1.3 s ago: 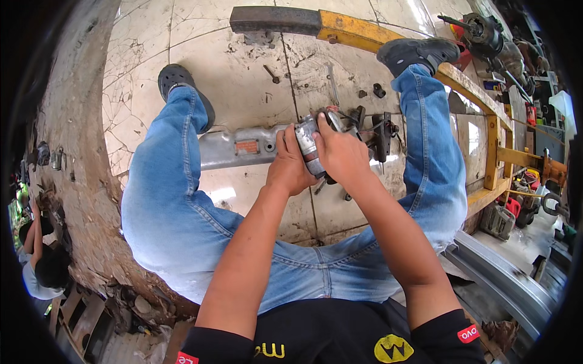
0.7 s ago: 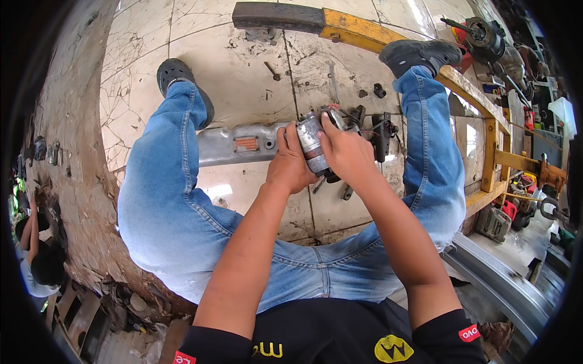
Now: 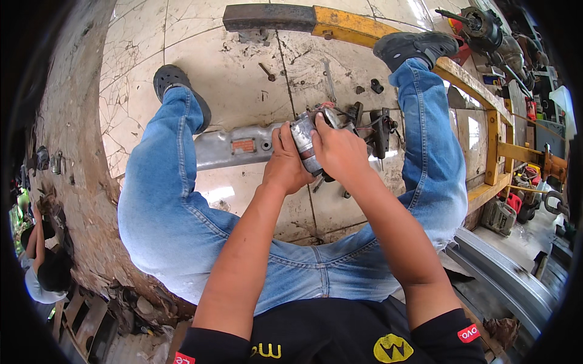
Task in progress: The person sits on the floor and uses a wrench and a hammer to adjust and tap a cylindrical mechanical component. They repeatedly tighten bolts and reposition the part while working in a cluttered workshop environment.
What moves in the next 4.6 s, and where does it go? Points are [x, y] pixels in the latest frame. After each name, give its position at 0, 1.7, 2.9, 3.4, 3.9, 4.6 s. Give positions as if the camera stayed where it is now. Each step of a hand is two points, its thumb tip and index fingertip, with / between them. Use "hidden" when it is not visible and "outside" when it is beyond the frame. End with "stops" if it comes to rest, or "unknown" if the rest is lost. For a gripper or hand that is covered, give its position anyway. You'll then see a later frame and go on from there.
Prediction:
reddish-brown folded sandpaper: [329, 118] [329, 128] [373, 104] [380, 125] [334, 122] [326, 113]
right hand: [316, 136]/[322, 118] [322, 146]/[321, 129] [370, 119]/[362, 110] [370, 132]/[375, 120] [322, 145]/[324, 123] [316, 141]/[321, 115]

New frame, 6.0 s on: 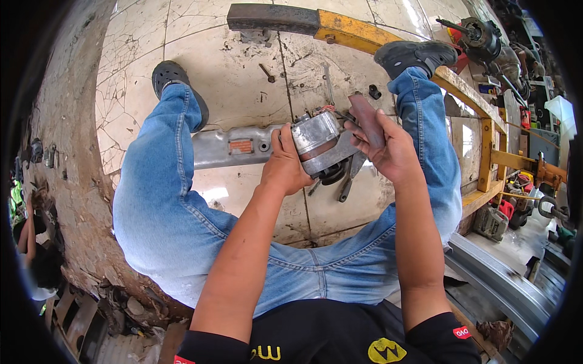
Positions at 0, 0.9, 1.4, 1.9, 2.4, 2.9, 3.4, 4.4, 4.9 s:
silver cylindrical alternator: [322, 144] [313, 146] [314, 144] [313, 145] [322, 144] [314, 146] [310, 146] [323, 145] [321, 145]
reddish-brown folded sandpaper: [366, 121] [329, 120] [332, 130] [328, 116] hidden hidden hidden hidden hidden
right hand: [377, 110]/[359, 108] [319, 142]/[323, 123] [322, 144]/[324, 126] [316, 132]/[320, 117] [369, 130]/[366, 135] [348, 168]/[351, 170] [344, 173]/[352, 173] [320, 174]/[326, 176] [329, 168]/[330, 175]

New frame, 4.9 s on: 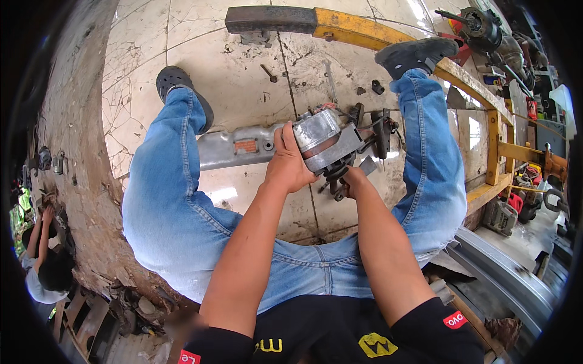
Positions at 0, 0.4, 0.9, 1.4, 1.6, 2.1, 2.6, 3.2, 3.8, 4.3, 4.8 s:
thin steel chisel: hidden [366, 174] [353, 98] [346, 62] [331, 89] [335, 65] [325, 81] [328, 77] [334, 81] [328, 72] [335, 74]
right hand: [336, 165]/[337, 172] [362, 170]/[365, 171] [345, 97]/[348, 102] [337, 70]/[340, 71] [329, 85]/[332, 85] [319, 70]/[323, 71] [319, 76]/[329, 80] [322, 74]/[330, 77] [327, 83]/[332, 81] [324, 79]/[325, 79] [329, 75]/[330, 73]

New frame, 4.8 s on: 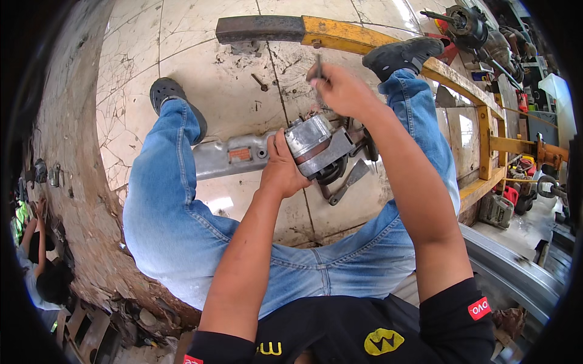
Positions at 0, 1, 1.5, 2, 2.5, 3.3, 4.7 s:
thin steel chisel: [319, 82] [324, 67] [307, 85] [382, 147] hidden hidden hidden
dark-handled metal scraper: [348, 183] [348, 183] [348, 183] [348, 183] [346, 184] [348, 174] [315, 139]
right hand: [313, 83]/[314, 81] [305, 78]/[309, 80] [302, 86]/[305, 84] [379, 138]/[372, 145] [346, 173]/[352, 175] [351, 150]/[364, 143] [333, 153]/[326, 137]

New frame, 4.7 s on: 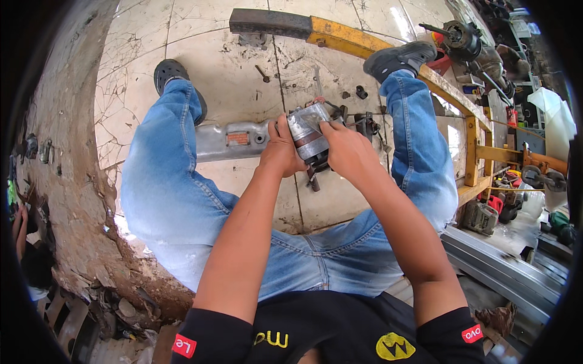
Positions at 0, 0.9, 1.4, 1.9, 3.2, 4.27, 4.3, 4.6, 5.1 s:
silver cylindrical alternator: [311, 135] [284, 123] [302, 124] [309, 132] [306, 135] [308, 134] [307, 134] [307, 131] [316, 130]
dark-handled metal scraper: [321, 124] [323, 123] [337, 129] [329, 127] [329, 118] [323, 123] [323, 123] [327, 111] [348, 140]
left hand: [306, 168]/[279, 114] [290, 159]/[263, 110] [298, 162]/[268, 109] [300, 166]/[275, 112] [298, 167]/[275, 114] [301, 169]/[276, 115] [301, 169]/[277, 116] [300, 165]/[278, 112] [304, 167]/[280, 112]
right hand: [333, 141]/[328, 127] [316, 138]/[313, 131] [327, 139]/[321, 127] [339, 145]/[328, 126] [337, 141]/[325, 121] [325, 145]/[325, 124] [325, 145]/[325, 125] [324, 130]/[323, 109] [338, 126]/[349, 106]

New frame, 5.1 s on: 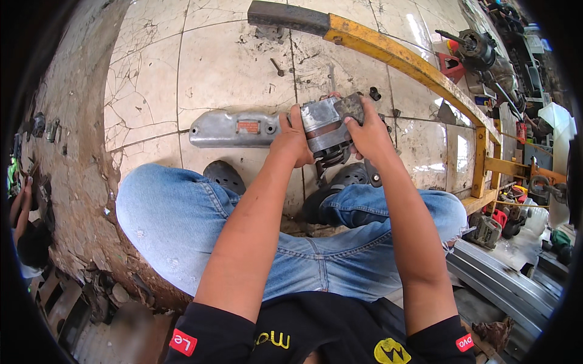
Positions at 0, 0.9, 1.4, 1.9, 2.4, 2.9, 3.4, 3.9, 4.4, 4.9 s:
dark-handled metal scraper: [359, 135] [355, 136] [354, 144] [350, 141] [343, 148] stops
right hand: [349, 122]/[361, 103] [346, 117]/[355, 99] [344, 121]/[353, 113] [338, 113]/[344, 111] [337, 115]/[341, 114] [336, 114]/[343, 110] [336, 115]/[343, 113] [336, 116]/[342, 113] [335, 115]/[343, 111] [335, 116]/[347, 106]

